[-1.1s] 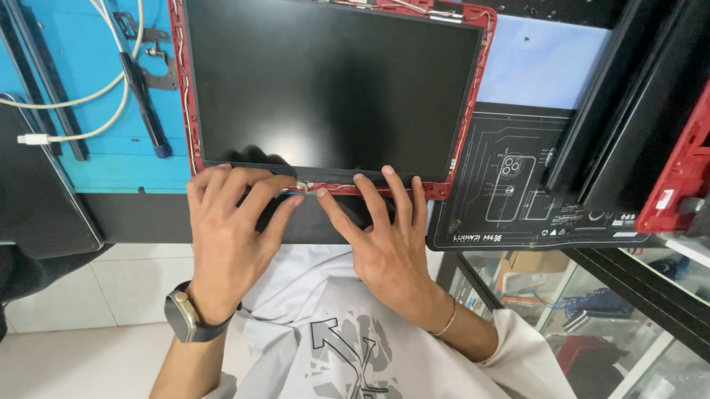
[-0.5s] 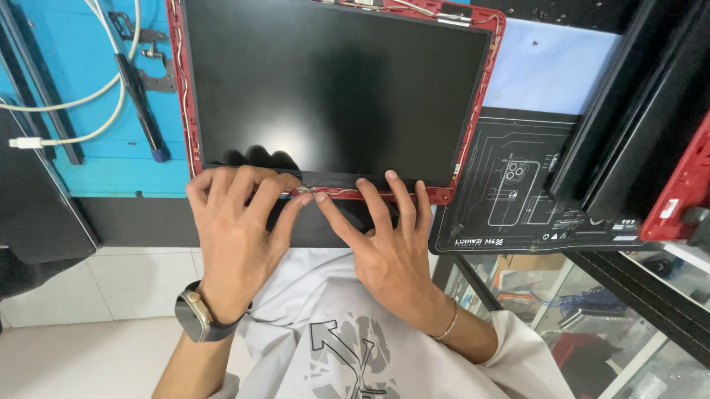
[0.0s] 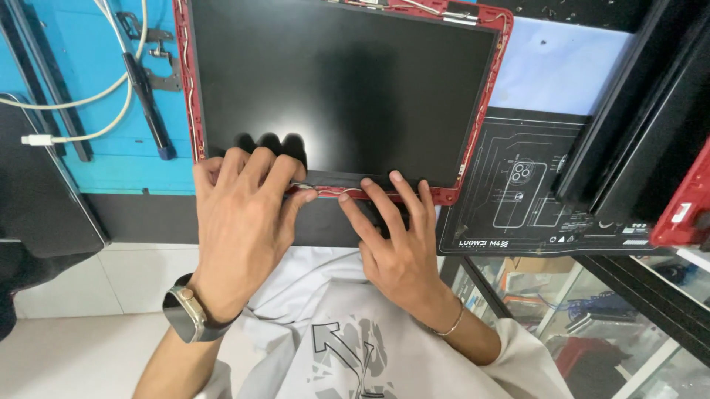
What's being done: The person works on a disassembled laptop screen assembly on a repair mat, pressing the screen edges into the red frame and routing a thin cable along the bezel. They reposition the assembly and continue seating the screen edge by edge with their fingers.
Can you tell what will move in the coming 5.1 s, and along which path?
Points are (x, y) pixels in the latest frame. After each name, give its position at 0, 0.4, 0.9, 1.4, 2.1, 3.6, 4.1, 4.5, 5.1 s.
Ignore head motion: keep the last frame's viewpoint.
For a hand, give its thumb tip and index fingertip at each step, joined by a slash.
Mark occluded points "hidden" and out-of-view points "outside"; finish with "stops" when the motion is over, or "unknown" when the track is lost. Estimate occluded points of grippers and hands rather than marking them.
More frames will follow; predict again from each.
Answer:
thin white display cable: (322, 190) (330, 188) (331, 191) (329, 191) (330, 199) (337, 195) (331, 195) (334, 195) (330, 200)
left hand: (310, 191)/(298, 177) (310, 188)/(313, 155) (312, 199)/(300, 174) (313, 198)/(306, 179) (307, 202)/(311, 195) (318, 200)/(317, 197) (289, 214)/(303, 190) (295, 223)/(319, 191) (257, 198)/(267, 177)
right hand: (370, 231)/(343, 200) (374, 231)/(351, 196) (376, 226)/(358, 195) (363, 205)/(352, 193) (362, 204)/(366, 196) (364, 199)/(364, 196) (368, 201)/(363, 198) (370, 203)/(363, 196) (363, 207)/(358, 207)

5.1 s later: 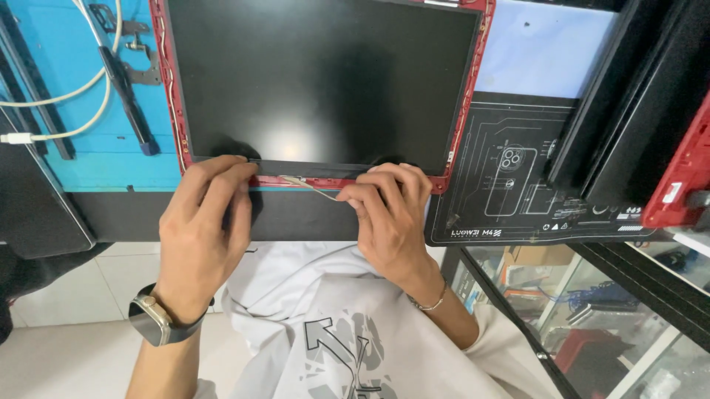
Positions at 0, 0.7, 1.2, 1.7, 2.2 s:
thin white display cable: (316, 190) (328, 197) (326, 187) stops
left hand: (242, 189)/(250, 167) (288, 201)/(287, 182) (305, 189)/(300, 181) (302, 214)/(316, 186) (296, 227)/(316, 187)
right hand: (351, 196)/(345, 196) (439, 176)/(449, 164) (344, 192)/(353, 185) (346, 189)/(356, 186) (344, 184)/(354, 185)

